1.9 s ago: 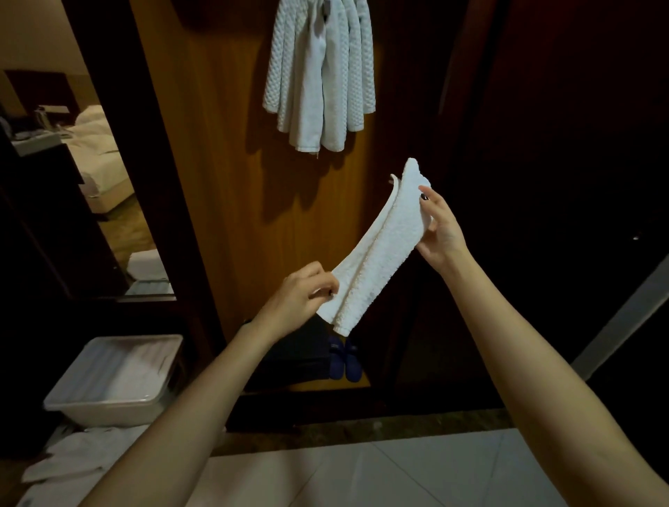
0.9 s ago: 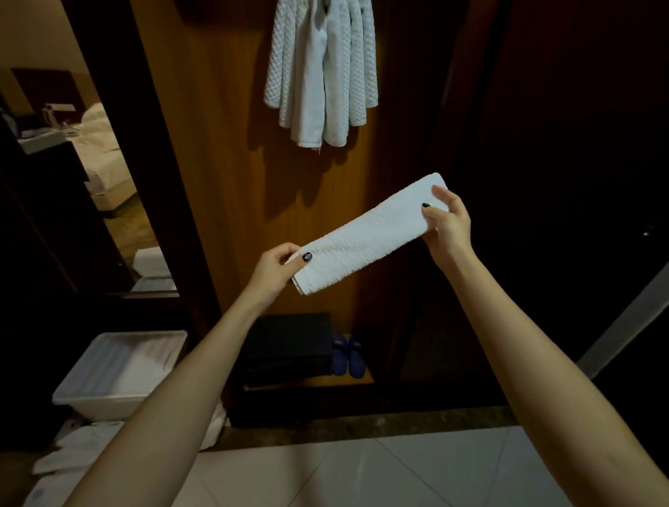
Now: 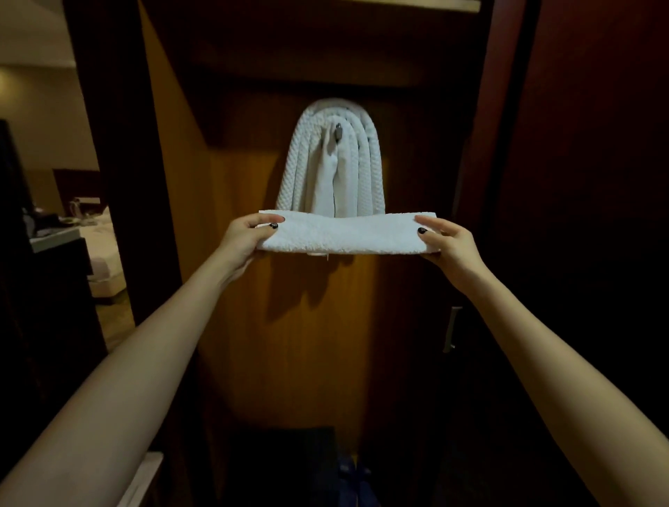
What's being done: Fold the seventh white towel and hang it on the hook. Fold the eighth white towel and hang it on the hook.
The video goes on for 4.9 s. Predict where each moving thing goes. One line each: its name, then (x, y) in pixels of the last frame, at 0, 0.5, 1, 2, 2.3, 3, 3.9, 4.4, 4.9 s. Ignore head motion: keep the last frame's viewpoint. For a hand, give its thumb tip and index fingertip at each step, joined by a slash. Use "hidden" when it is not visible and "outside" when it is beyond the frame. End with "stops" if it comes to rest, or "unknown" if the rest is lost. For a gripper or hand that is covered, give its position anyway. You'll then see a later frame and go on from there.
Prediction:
small white washcloth with blue emblem: (347, 233) (335, 134) (337, 119) (341, 120) (340, 120) (338, 118) hidden hidden hidden
left hand: (274, 232)/(284, 222) (275, 123)/(280, 119) (285, 111)/(288, 111) (312, 140)/(309, 128) (314, 134)/(315, 123) (333, 163)/(324, 138) outside/(200, 493) outside outside
right hand: (419, 233)/(414, 218) (388, 127)/(383, 121) (378, 113)/(375, 110) (363, 130)/(371, 113) (355, 130)/(348, 126) (343, 155)/(338, 144) (263, 476)/(254, 441) outside outside

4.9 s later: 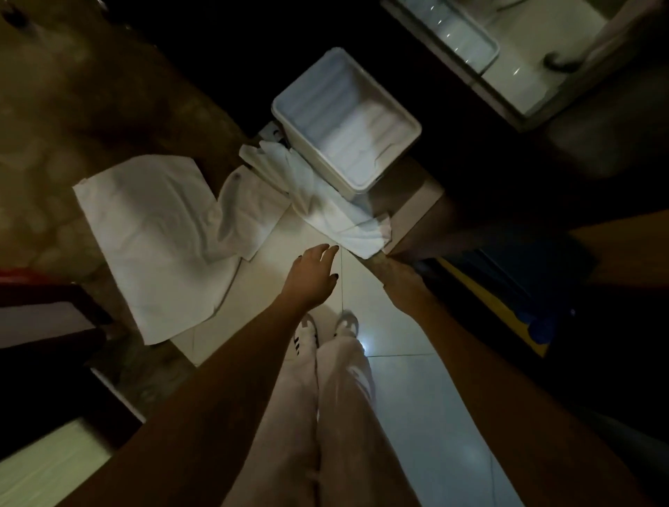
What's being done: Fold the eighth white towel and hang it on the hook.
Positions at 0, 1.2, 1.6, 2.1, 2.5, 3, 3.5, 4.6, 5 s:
white waffle-textured towel: (317, 201) (322, 202) (336, 209) (357, 169) (378, 182) (541, 268) outside outside hidden
left hand: (335, 275)/(331, 244) (362, 227)/(358, 228) (351, 198)/(352, 198) (330, 119)/(346, 126) outside unknown
right hand: (386, 277)/(387, 261) (370, 243)/(375, 240) (367, 211)/(367, 206) (391, 139)/(384, 151) (501, 30)/outside unknown

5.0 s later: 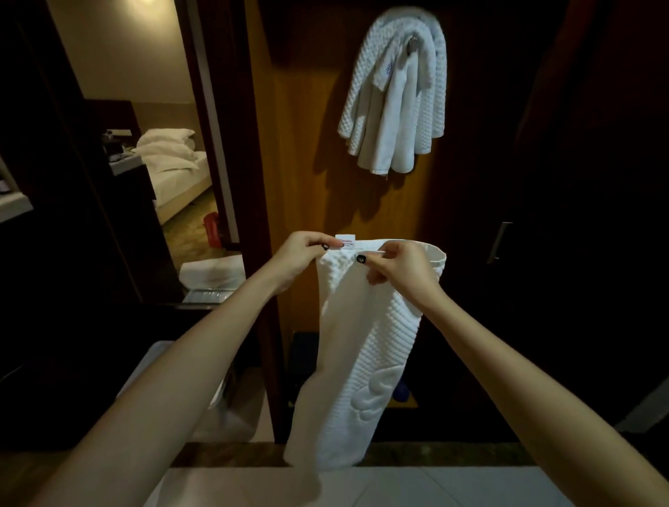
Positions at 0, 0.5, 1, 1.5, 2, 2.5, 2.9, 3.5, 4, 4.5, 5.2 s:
white waffle-textured towel: (359, 353) (358, 369) (350, 375) (331, 358) (364, 356) (343, 358) (339, 372) (357, 375) (344, 362) (341, 338) (368, 318)
left hand: (328, 250)/(344, 246) (342, 261)/(345, 247) (343, 250)/(339, 246) (308, 241)/(308, 236) (304, 269)/(302, 265) (340, 257)/(336, 256) (351, 253)/(352, 250) (346, 246)/(351, 238) (342, 249)/(334, 223) (310, 217)/(323, 217) (368, 196)/(359, 165)
right hand: (359, 255)/(371, 269) (365, 247)/(376, 266) (378, 254)/(399, 268) (405, 277)/(419, 280) (404, 270)/(400, 253) (377, 292)/(375, 288) (349, 271)/(354, 274) (352, 258)/(358, 259) (349, 242)/(365, 248) (374, 215)/(384, 218) (409, 160)/(403, 149)

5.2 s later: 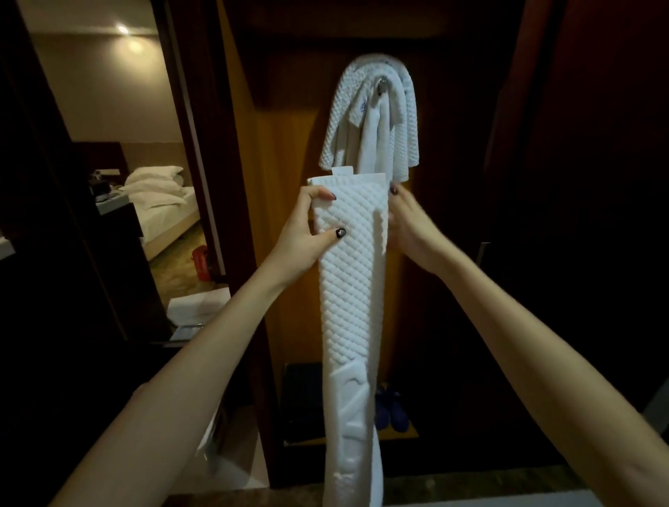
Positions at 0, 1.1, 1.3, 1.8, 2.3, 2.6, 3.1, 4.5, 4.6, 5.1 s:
white waffle-textured towel: (351, 345) (359, 335) (359, 337) (353, 331) (343, 340) (335, 343) (372, 343) (385, 326) (384, 319) (368, 327)
left hand: (344, 227)/(332, 199) (323, 241)/(336, 235) (323, 241)/(327, 242) (313, 245)/(311, 254) (321, 235)/(310, 240) (303, 226)/(304, 233) (329, 294)/(338, 296) (360, 252)/(368, 255) (358, 243)/(366, 250) (377, 251)/(376, 243)
right hand: (380, 191)/(375, 181) (377, 220)/(385, 213) (378, 227)/(397, 193) (358, 246)/(365, 219) (375, 247)/(398, 220) (357, 263)/(360, 237) (379, 251)/(375, 236) (400, 233)/(399, 213) (404, 228)/(412, 198) (404, 240)/(415, 204)

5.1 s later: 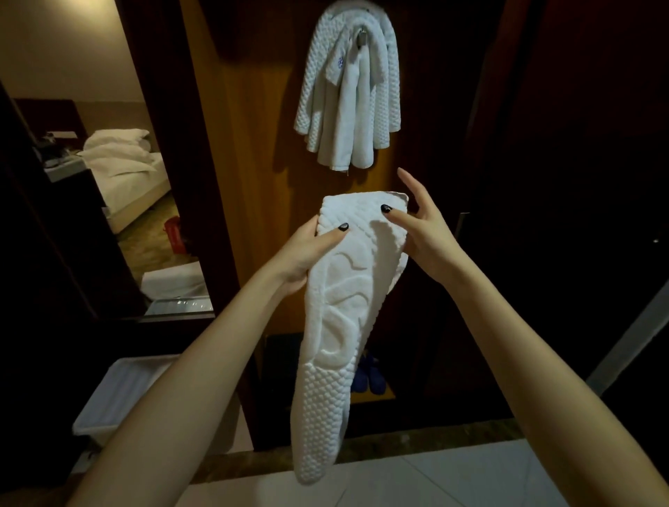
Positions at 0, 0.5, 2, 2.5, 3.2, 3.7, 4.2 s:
white waffle-textured towel: (343, 303) (350, 318) (322, 260) (297, 220) (296, 198) (297, 180) (312, 180)
left hand: (352, 223)/(352, 215) (338, 223)/(351, 220) (309, 204)/(304, 203) (291, 166)/(291, 162) (281, 161)/(274, 156) (286, 146)/(265, 142) (303, 139)/(276, 128)
right hand: (381, 211)/(394, 172) (365, 254)/(389, 211) (342, 194)/(346, 174) (320, 169)/(329, 157) (307, 155)/(302, 151) (298, 182)/(307, 158) (313, 173)/(315, 148)

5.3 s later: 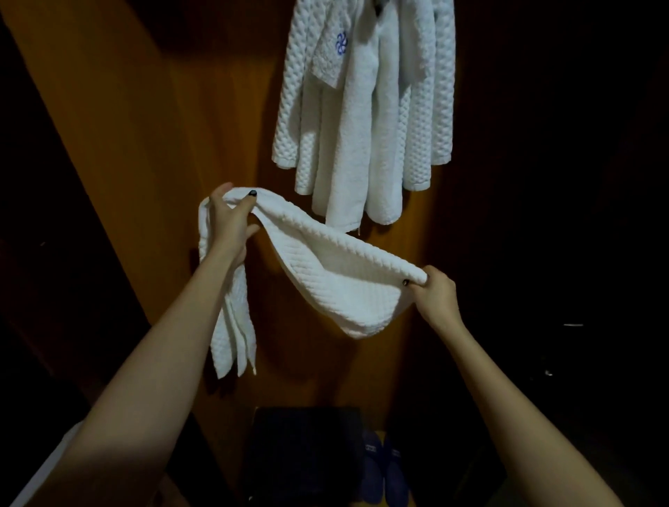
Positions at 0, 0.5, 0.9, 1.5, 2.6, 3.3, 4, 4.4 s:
white waffle-textured towel: (298, 246) (318, 261) (324, 267) (323, 344) (334, 397) (333, 386) (320, 389) (310, 377)
left hand: (252, 196)/(231, 185) (305, 206)/(291, 183) (292, 193)/(292, 171) (302, 342)/(308, 342) (322, 405)/(330, 410) (328, 468)/(306, 464) (264, 455)/(247, 463) (250, 425)/(238, 444)
right hand: (413, 283)/(415, 285) (362, 258)/(377, 226) (326, 237)/(347, 196) (321, 258)/(320, 250) (346, 323)/(330, 300) (357, 331)/(351, 303) (360, 331)/(361, 301) (360, 321)/(361, 294)

